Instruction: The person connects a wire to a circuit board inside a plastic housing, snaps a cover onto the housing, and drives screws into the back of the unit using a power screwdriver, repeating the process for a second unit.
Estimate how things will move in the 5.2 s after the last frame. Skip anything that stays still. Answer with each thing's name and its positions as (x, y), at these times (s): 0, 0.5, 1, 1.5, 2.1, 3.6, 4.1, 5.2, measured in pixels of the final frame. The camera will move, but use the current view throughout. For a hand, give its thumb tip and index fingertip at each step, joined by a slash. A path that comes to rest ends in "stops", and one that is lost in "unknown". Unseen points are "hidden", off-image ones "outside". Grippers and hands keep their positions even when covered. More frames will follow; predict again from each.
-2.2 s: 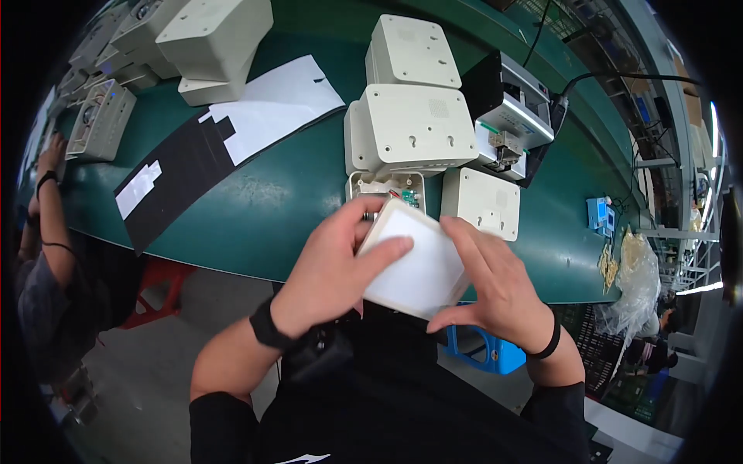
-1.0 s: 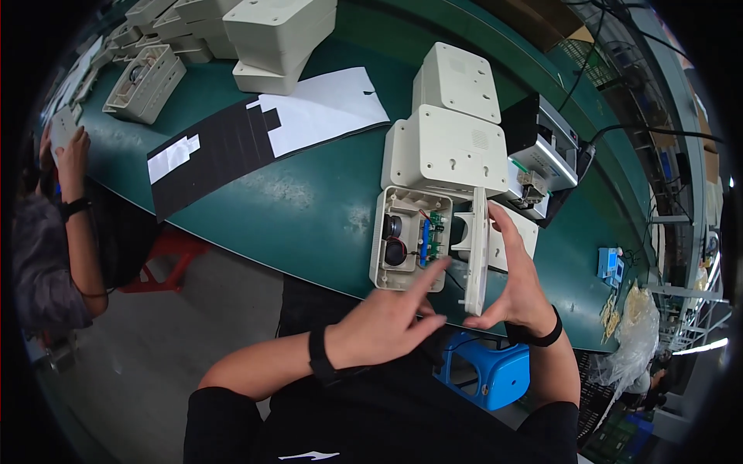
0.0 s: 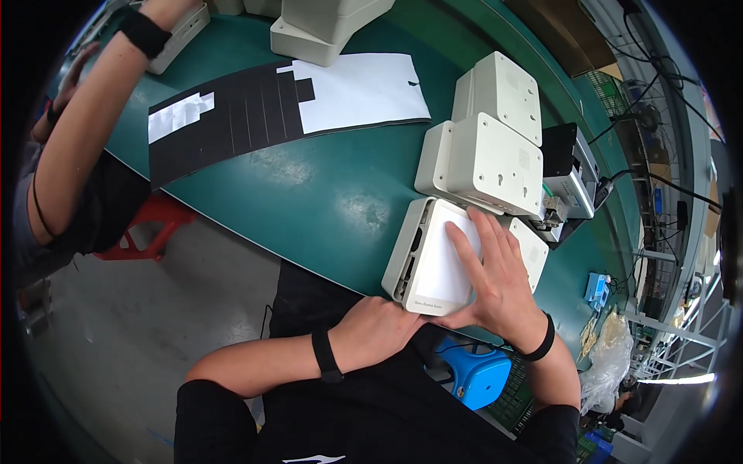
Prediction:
cream plastic housing with circuit board: (416, 249) (416, 249) (416, 249) (416, 249) (417, 257) (551, 158) (574, 161) (574, 161)
cream plastic housing with keyhole slots: (527, 252) (527, 252) (527, 252) (527, 252) (527, 252) (527, 252) (527, 252) (513, 263)
black corded power screwdriver: (594, 200) (594, 200) (594, 200) (594, 200) (594, 200) (594, 200) (594, 200) (649, 221)
left hand: (422, 326)/(414, 310) (422, 336)/(412, 315) (423, 336)/(414, 316) (420, 339)/(416, 313) (404, 284)/(397, 234) (485, 219)/(474, 92) (455, 247)/(491, 205) (461, 286)/(499, 237)

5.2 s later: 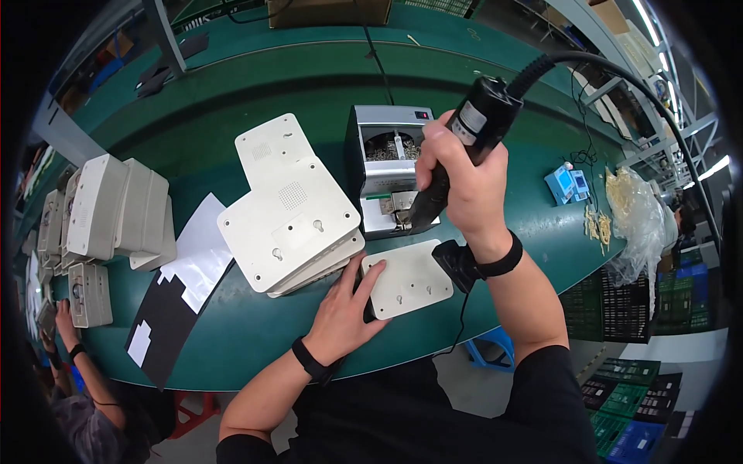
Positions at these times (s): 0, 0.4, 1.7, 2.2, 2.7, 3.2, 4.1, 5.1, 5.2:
cream plastic housing with keyhole slots: (406, 278) (421, 278) (409, 290) stops
black corded power screwdriver: (462, 151) (546, 199) (542, 260) (509, 248) (507, 240) (487, 268) (459, 281) (463, 359) (461, 355)
left hand: (387, 322)/(382, 264) (409, 280)/(401, 233) (389, 329)/(379, 272) (390, 329)/(382, 269) (390, 327)/(383, 269) (393, 325)/(369, 265) stops
right hand: (444, 131)/(447, 132) (516, 168)/(517, 162) (509, 229)/(512, 207) (489, 227)/(497, 214) (493, 224)/(499, 210) (467, 240)/(470, 212) (431, 256)/(443, 226) (448, 365)/(463, 302) (427, 366)/(446, 308)

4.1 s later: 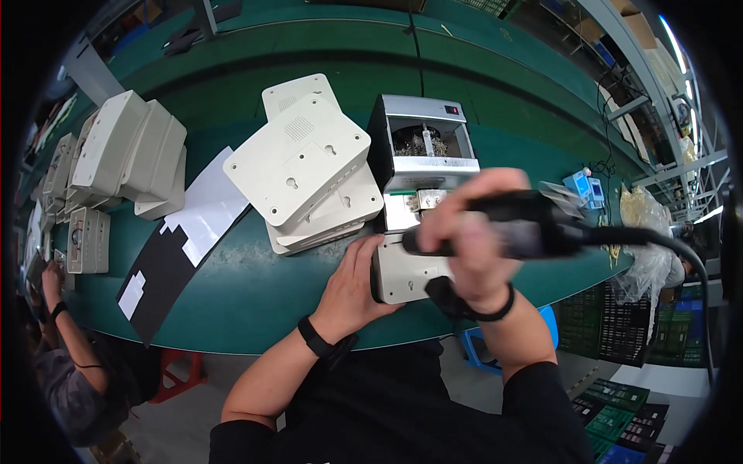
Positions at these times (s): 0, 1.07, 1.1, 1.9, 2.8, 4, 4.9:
cream plastic housing with keyhole slots: (416, 267) (419, 264) (418, 264) (419, 265) hidden (475, 271) (550, 225)
black corded power screwdriver: (493, 229) (496, 316) (491, 316) (547, 222) (541, 284) (584, 314) (560, 283)
right hand: (458, 214)/(472, 187) (468, 331)/(485, 268) (442, 333)/(467, 274) (525, 205)/(539, 174) (524, 278)/(532, 254) (579, 300)/(580, 288) (551, 272)/(556, 258)

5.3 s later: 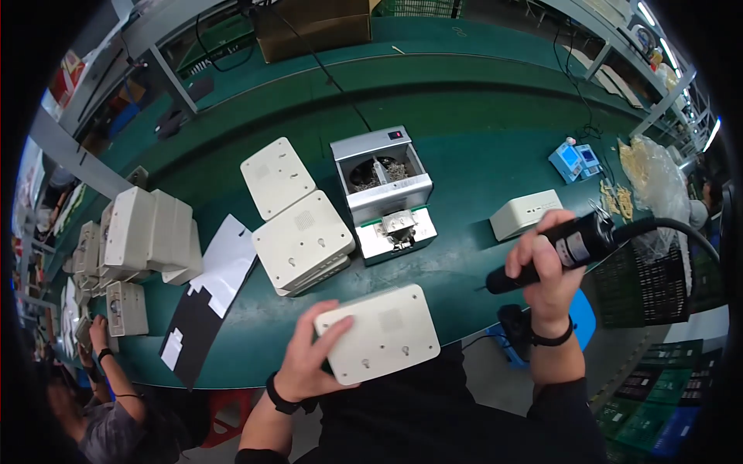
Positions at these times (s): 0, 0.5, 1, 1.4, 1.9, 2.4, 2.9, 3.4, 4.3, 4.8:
cream plastic housing with circuit board: (377, 334) (391, 318) (405, 316) (404, 317) (405, 316) (406, 300) (413, 294) (412, 295) (404, 300) (401, 290)
black corded power screwdriver: (553, 252) (480, 185) (496, 229) (481, 247) (466, 255) (457, 179) (530, 257) (501, 259) (478, 251) (450, 195)
left hand: (354, 367)/(338, 312) (377, 373)/(360, 325) (396, 365)/(411, 326) (375, 355)/(415, 331) (380, 351)/(418, 332) (417, 337)/(414, 308) (418, 330)/(438, 302) (410, 328)/(437, 302) (392, 337)/(398, 308) (386, 330)/(366, 291)
right hand: (535, 238)/(543, 218) (444, 172)/(449, 153) (458, 224)/(466, 198) (438, 249)/(453, 222) (426, 262)/(441, 237) (421, 178)/(430, 159) (505, 248)/(517, 221) (470, 254)/(483, 233) (443, 251)/(455, 226) (418, 189)/(421, 172)

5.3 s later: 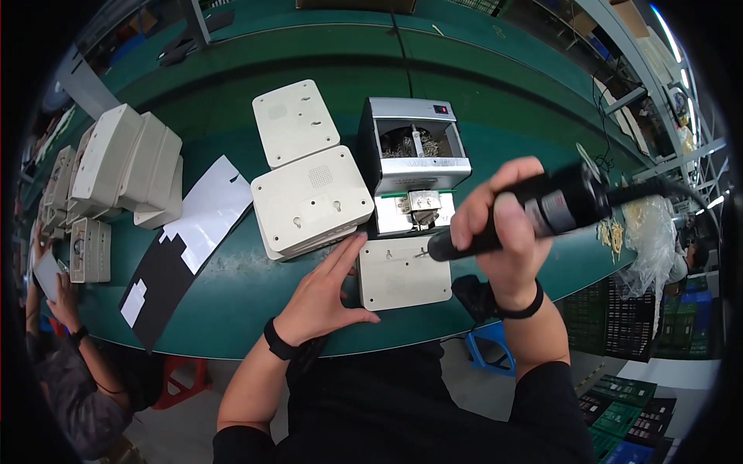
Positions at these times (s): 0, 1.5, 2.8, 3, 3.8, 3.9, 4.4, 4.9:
black corded power screwdriver: (522, 212) (506, 232) (528, 209) (524, 205) (539, 207) (554, 256) (548, 295) (522, 287)
right hand: (495, 196)/(497, 173) (493, 227)/(490, 195) (509, 188)/(519, 162) (513, 193)/(513, 171) (508, 192)/(510, 171) (528, 238)/(534, 212) (535, 295)/(543, 260) (497, 286)/(510, 257)

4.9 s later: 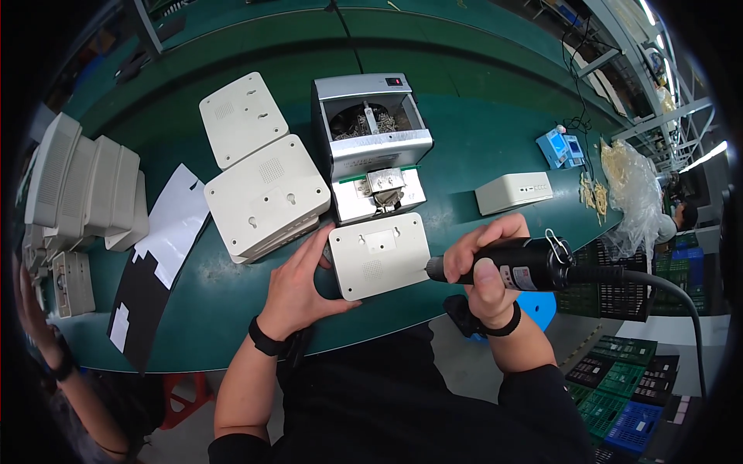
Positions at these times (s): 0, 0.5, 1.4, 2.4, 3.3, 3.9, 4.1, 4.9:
cream plastic housing with circuit board: (380, 255) (407, 283) (534, 251) (552, 226) (552, 226) hidden hidden hidden
cream plastic housing with keyhole slots: (267, 196) (267, 196) (267, 196) (264, 194) (338, 314) (380, 262) stops
black corded power screwdriver: (502, 264) (576, 242) (616, 320) (556, 250) (508, 158) (549, 235) (535, 226) (495, 203)
left hand: (354, 303)/(332, 223) (354, 307)/(332, 236) (493, 278)/(482, 227) (265, 254)/(228, 190) (327, 379)/(317, 328) (392, 302)/(389, 268) (394, 294)/(392, 259) (396, 294)/(393, 260)
right hand: (473, 266)/(486, 232) (571, 241)/(552, 202) (624, 313)/(625, 294) (551, 240)/(550, 216) (480, 132)/(482, 114) (531, 221)/(538, 187) (520, 215)/(524, 185) (468, 192)/(477, 174)

